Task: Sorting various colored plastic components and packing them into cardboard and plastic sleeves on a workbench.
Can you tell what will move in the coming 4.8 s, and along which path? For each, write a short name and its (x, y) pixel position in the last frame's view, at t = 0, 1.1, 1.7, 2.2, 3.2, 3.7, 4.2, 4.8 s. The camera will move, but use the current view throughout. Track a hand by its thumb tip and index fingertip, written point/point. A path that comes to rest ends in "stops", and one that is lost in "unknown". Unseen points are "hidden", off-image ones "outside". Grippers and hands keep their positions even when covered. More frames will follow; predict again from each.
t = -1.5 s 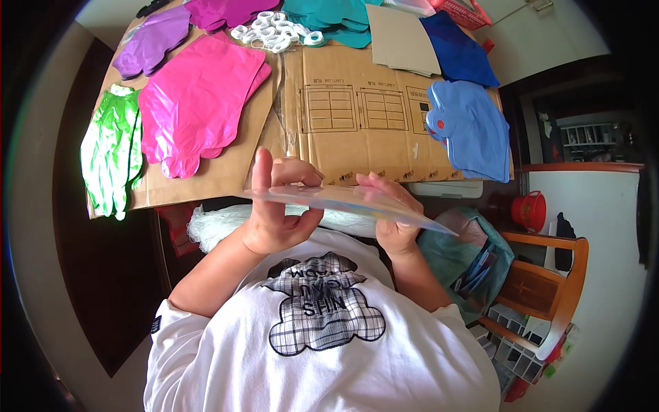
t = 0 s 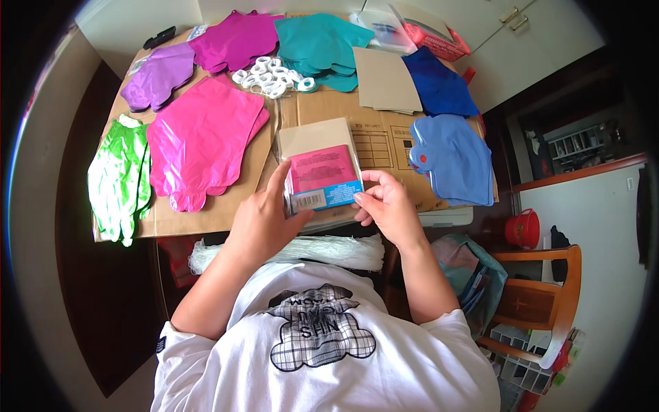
stack of tan cardboard sheets: (386, 79) (386, 79) (386, 79) (384, 80) (390, 76) (421, 54) (396, 55) (404, 65)
left hand: (305, 216)/(285, 158) (319, 211)/(324, 192) (318, 214)/(323, 193) (317, 212)/(323, 191) (364, 97)/(358, 83) (348, 108)/(348, 96) (324, 160)/(330, 149) (307, 201)/(314, 180)
right hand: (356, 194)/(358, 180) (363, 110)/(367, 106) (385, 109)/(389, 108) (411, 116)/(409, 76) (404, 87)/(403, 87) (441, 69)/(436, 63) (410, 67)/(410, 66) (382, 93)/(391, 90)

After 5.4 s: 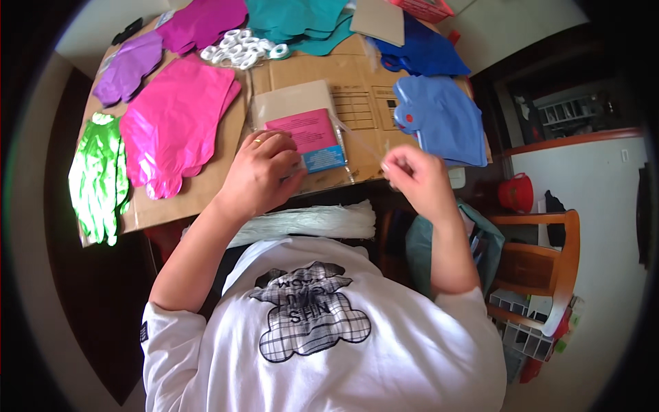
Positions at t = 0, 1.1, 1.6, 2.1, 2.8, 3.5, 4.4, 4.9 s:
clear plastic sleeve with cardboard and pink-blue label: (300, 129) (310, 132) (307, 131) (309, 133) (306, 130) (313, 131) stops
thin clear plastic straw: (362, 144) (346, 136) (342, 126) (342, 120) hidden hidden hidden hidden
left hand: (299, 171)/(296, 161) (319, 172)/(320, 166) (316, 172)/(315, 166) (318, 172)/(318, 167) (316, 178)/(326, 166) (311, 180)/(331, 170) stops
right hand: (387, 165)/(390, 166) (360, 178)/(363, 176) (356, 164)/(356, 142) (357, 167)/(357, 146) (374, 175)/(375, 168) (367, 183)/(370, 171) (372, 182)/(375, 180) (370, 179)/(374, 176)

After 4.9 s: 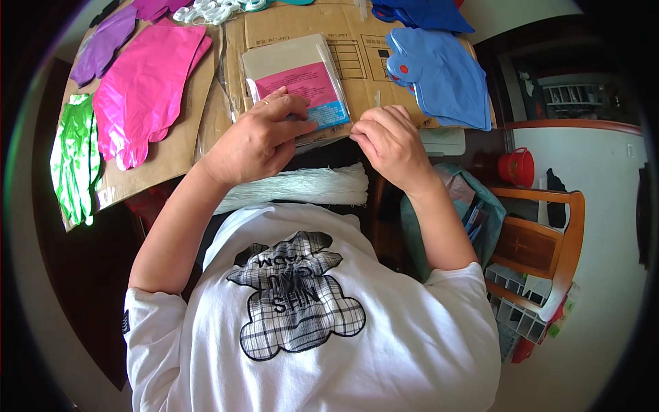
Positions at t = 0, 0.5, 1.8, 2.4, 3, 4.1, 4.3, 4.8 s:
clear plastic sleeve with cardboard and pink-blue label: (295, 83) (294, 86) (271, 100) (271, 100) (269, 103) (267, 113) (290, 126) (444, 145)
left hand: (287, 139)/(311, 127) (282, 137)/(312, 126) (254, 151)/(274, 144) (235, 184)/(242, 142) (249, 162)/(248, 152) (271, 170)/(293, 135) (286, 188)/(311, 154) (239, 178)/(248, 159)
right hand: (358, 135)/(362, 132) (349, 177)/(356, 174) (311, 119)/(313, 102) (334, 158)/(339, 134) (324, 145)/(319, 134) (342, 152)/(357, 154) (324, 154)/(318, 162) (440, 188)/(438, 187)

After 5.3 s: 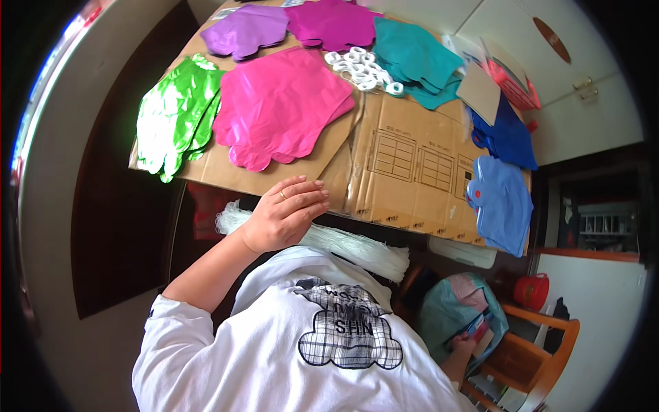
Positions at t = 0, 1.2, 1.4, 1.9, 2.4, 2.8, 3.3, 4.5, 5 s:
pink foil balloon: (282, 105) (279, 102) (279, 97) (273, 86) (262, 26) (395, 161) (403, 152) (370, 215) (370, 215)
green foil balloon: (178, 113) (178, 113) (178, 113) (178, 113) (178, 113) (178, 113) (175, 115) (168, 98) (149, 33)
left hand: (308, 209)/(326, 203) (291, 125)/(281, 118) (295, 124)/(285, 117) (277, 108)/(279, 108) (276, 84)/(284, 73) (331, 152)/(337, 143) (188, 116)/(180, 114) (166, 102)/(165, 104) (167, 73)/(170, 64)
right hand: (474, 333)/(468, 331) (404, 182)/(410, 183) (347, 129)/(348, 124) (314, 134)/(316, 125) (360, 85)/(341, 86) (433, 140)/(431, 137) (441, 148)/(459, 136) (186, 132)/(183, 127) (227, 32)/(218, 45)

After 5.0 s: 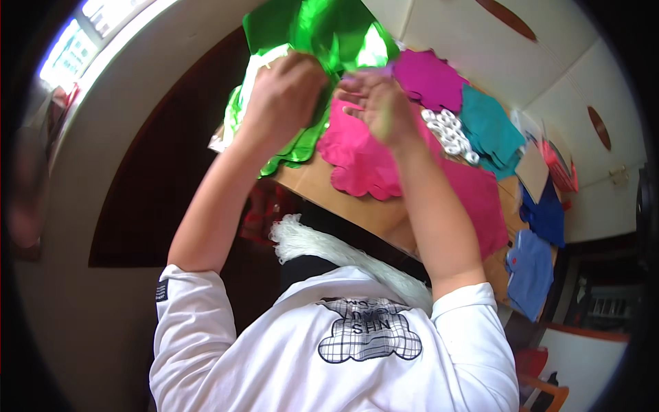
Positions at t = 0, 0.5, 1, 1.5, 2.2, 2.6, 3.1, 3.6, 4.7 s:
green foil balloon: (317, 36) (477, 214) (464, 215) (467, 203) (467, 203) (467, 203) (467, 203) (467, 203) hidden
light purple foil balloon: (349, 60) (349, 60) (349, 60) (348, 58) (353, 52) outside (468, 117) (469, 216) (469, 204)
left hand: (314, 80)/(321, 73) (404, 184)/(410, 177) (347, 83)/(339, 80) (361, 75)/(354, 68) (355, 52)/(352, 57) outside (444, 151)/(449, 145) (432, 203)/(437, 191) (428, 86)/(418, 80)
right hand: (365, 65)/(346, 71) (502, 202)/(499, 202) (489, 204)/(488, 200) (500, 174)/(509, 165) (377, 94)/(374, 93) (375, 91)/(372, 91) (515, 99)/(486, 101) (500, 214)/(498, 212) (505, 188)/(509, 187)

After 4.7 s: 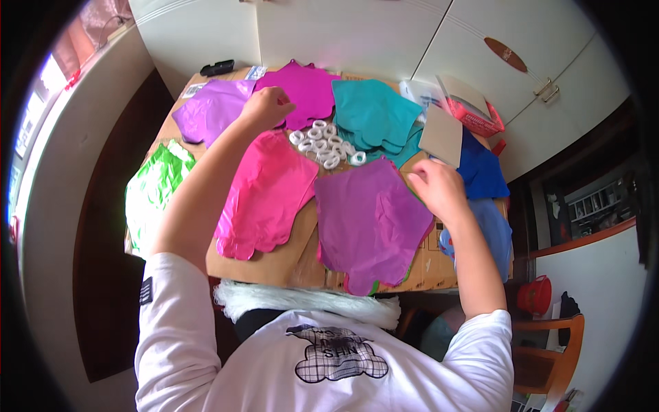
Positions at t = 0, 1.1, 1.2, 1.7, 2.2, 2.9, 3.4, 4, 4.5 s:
magenta foil balloon: (302, 93) (307, 90) (307, 89) (306, 81) (305, 80) (212, 15) (254, 64) (380, 214) (372, 221)
left hand: (295, 105)/(286, 102) (304, 103)/(300, 100) (304, 102)/(300, 100) (295, 87)/(295, 94) (295, 88)/(293, 96) (193, 22)/(193, 17) (230, 50)/(239, 55) (370, 259)/(372, 253) (339, 268)/(341, 253)
right hand: (412, 176)/(418, 172) (340, 110)/(339, 107) (329, 108)/(326, 104) (323, 122)/(324, 121) (314, 104)/(315, 107) (314, 108)/(315, 106) (306, 93)/(315, 91) (413, 195)/(408, 190) (408, 189)/(405, 187)

